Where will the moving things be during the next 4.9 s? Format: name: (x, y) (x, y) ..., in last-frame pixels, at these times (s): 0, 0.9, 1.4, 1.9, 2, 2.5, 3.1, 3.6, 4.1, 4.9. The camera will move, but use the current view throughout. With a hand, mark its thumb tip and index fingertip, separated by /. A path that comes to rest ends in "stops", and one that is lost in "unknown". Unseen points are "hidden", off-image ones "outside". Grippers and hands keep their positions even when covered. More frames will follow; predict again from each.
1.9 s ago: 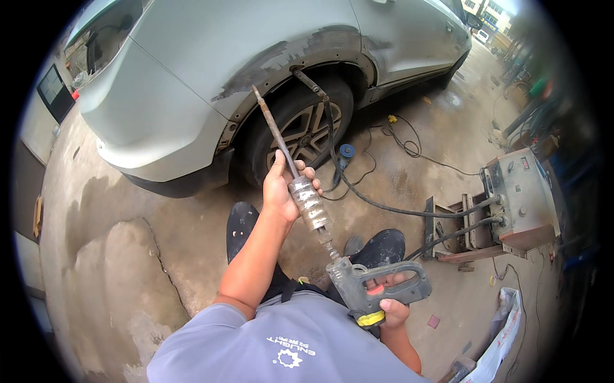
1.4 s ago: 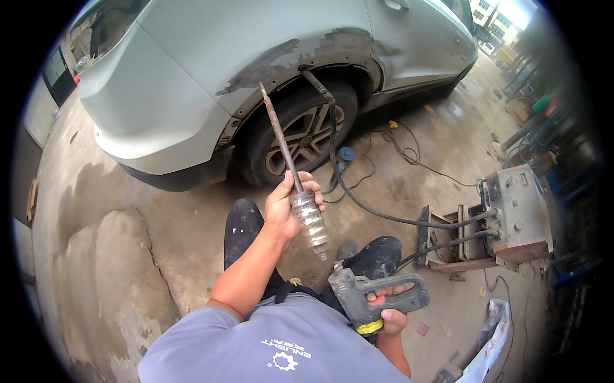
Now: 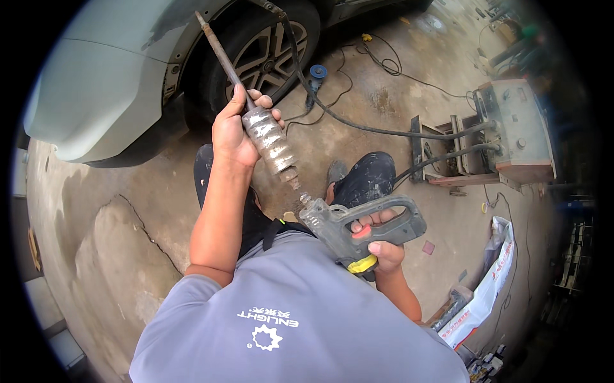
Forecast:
metal slide hammer dent puller: (259, 123) (264, 121) (260, 112) (261, 129) (260, 131) (259, 129) (257, 128) (262, 124) (266, 125) (255, 107)
left hand: (236, 87)/(253, 95) (238, 86)/(256, 94) (224, 73)/(262, 80) (234, 93)/(261, 94) (242, 95)/(258, 102) (244, 91)/(254, 103) (238, 92)/(253, 101) (238, 87)/(254, 97) (241, 89)/(259, 98) (221, 73)/(262, 78)

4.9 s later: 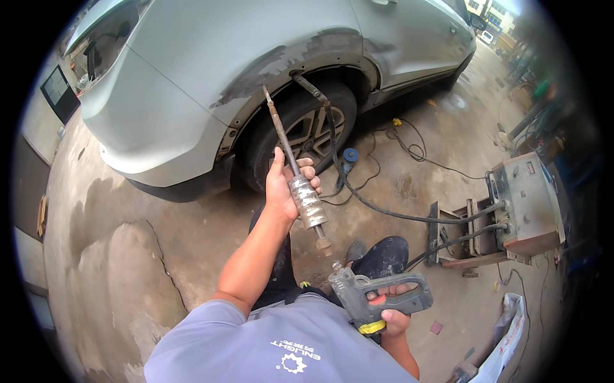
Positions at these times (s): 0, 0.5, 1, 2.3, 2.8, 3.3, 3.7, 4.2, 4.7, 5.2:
metal slide hammer dent puller: (301, 188) (301, 207) (301, 217) (270, 228) (277, 216) (287, 215) (284, 215) (281, 209) (278, 204) (267, 227)
gray spot welding gun with red trigger: (373, 295) (385, 294) (360, 293) (356, 301) (362, 303) stops
left hand: (278, 152)/(310, 164) (283, 171)/(295, 188) (291, 182)/(301, 199) (250, 188)/(267, 207) (257, 178)/(273, 195) (261, 177)/(280, 194) (260, 177)/(279, 193) unknown
right hand: (387, 314)/(396, 293) (399, 311)/(408, 287) (374, 312)/(383, 284) (370, 323)/(378, 285) (372, 326)/(381, 291) (373, 326)/(387, 294) (374, 326)/(389, 294) (372, 329)/(384, 294) (369, 329)/(384, 292) (372, 328)/(382, 289)

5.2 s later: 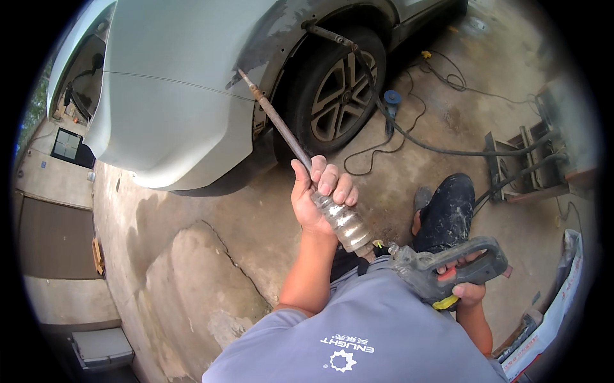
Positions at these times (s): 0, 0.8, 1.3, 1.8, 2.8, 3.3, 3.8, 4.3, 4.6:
metal slide hammer dent puller: (329, 204) (345, 196) (337, 195) (335, 195) (334, 189) (340, 189) (351, 194) (350, 189) (350, 187)
left hand: (298, 159)/(318, 177) (308, 157)/(332, 173) (303, 155)/(326, 172) (301, 155)/(325, 171) (299, 148)/(324, 165) (303, 147)/(326, 165) (307, 143)/(325, 165) (305, 141)/(326, 165) (300, 142)/(323, 163)
right hand: (456, 294)/(464, 249) (452, 293)/(460, 246) (454, 291)/(464, 247) (455, 293)/(463, 243) (455, 294)/(461, 245) (458, 296)/(467, 247) (461, 297)/(476, 245) stops

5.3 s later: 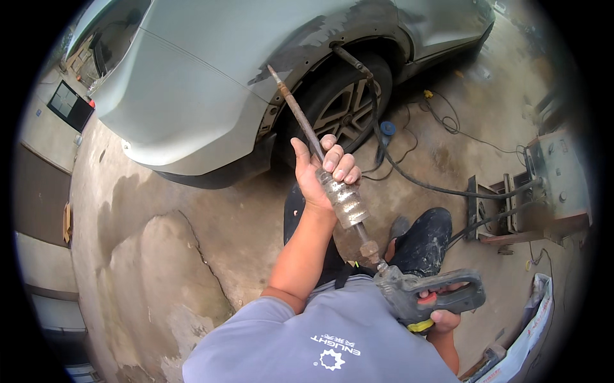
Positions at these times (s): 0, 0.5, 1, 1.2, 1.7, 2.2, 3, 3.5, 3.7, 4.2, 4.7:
metal slide hammer dent puller: (333, 183) (347, 203) (353, 198) (349, 202) (347, 202) (344, 201) (349, 197) (347, 197) (345, 199) (343, 201) (338, 201)
left hand: (296, 142)/(328, 153) (314, 160)/(341, 174) (322, 153)/(343, 175) (323, 157)/(342, 180) unknown

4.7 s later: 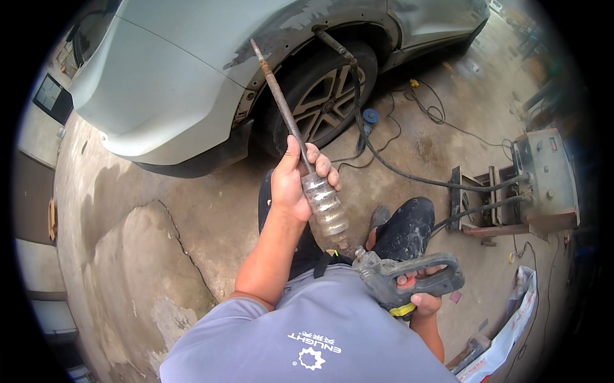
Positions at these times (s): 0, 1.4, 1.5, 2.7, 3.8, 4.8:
metal slide hammer dent puller: (316, 186) (327, 184) (326, 183) (334, 178) (326, 185) (331, 180)
left hand: (287, 137)/(309, 160) (297, 137)/(319, 159) (297, 137)/(319, 158) (302, 137)/(328, 153) (300, 139)/(319, 159) (304, 134)/(324, 155)

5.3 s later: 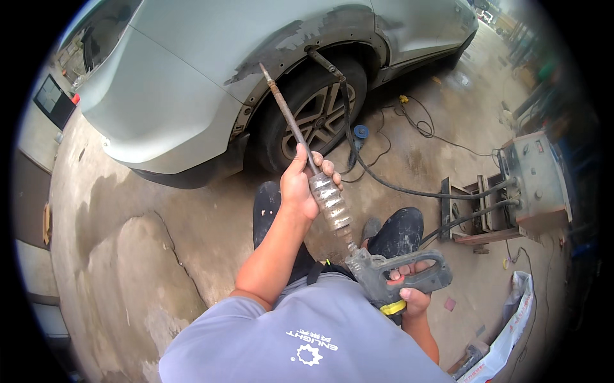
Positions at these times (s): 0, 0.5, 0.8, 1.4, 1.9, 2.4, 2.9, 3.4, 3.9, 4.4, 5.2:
metal slide hammer dent puller: (321, 185) (321, 180) (323, 185) (319, 191) (302, 199) (304, 193) (311, 195) (309, 192) (307, 192) (303, 185) (309, 199)
left hand: (298, 145)/(316, 163) (292, 139)/(314, 155) (296, 145)/(316, 163) (298, 150)/(313, 169) (280, 159)/(297, 177) (282, 153)/(299, 171) (283, 154)/(304, 171) (283, 153)/(302, 170) (283, 153)/(302, 169) (279, 147)/(303, 161) (288, 161)/(304, 177)
right hand: (405, 292)/(418, 273) (404, 292)/(414, 271) (403, 292)/(416, 274) (402, 295)/(413, 268) (399, 298)/(411, 268) (398, 299)/(409, 266) (402, 298)/(412, 266) (401, 296)/(414, 270) (399, 296)/(411, 269) (399, 304)/(406, 264) (398, 304)/(407, 262)

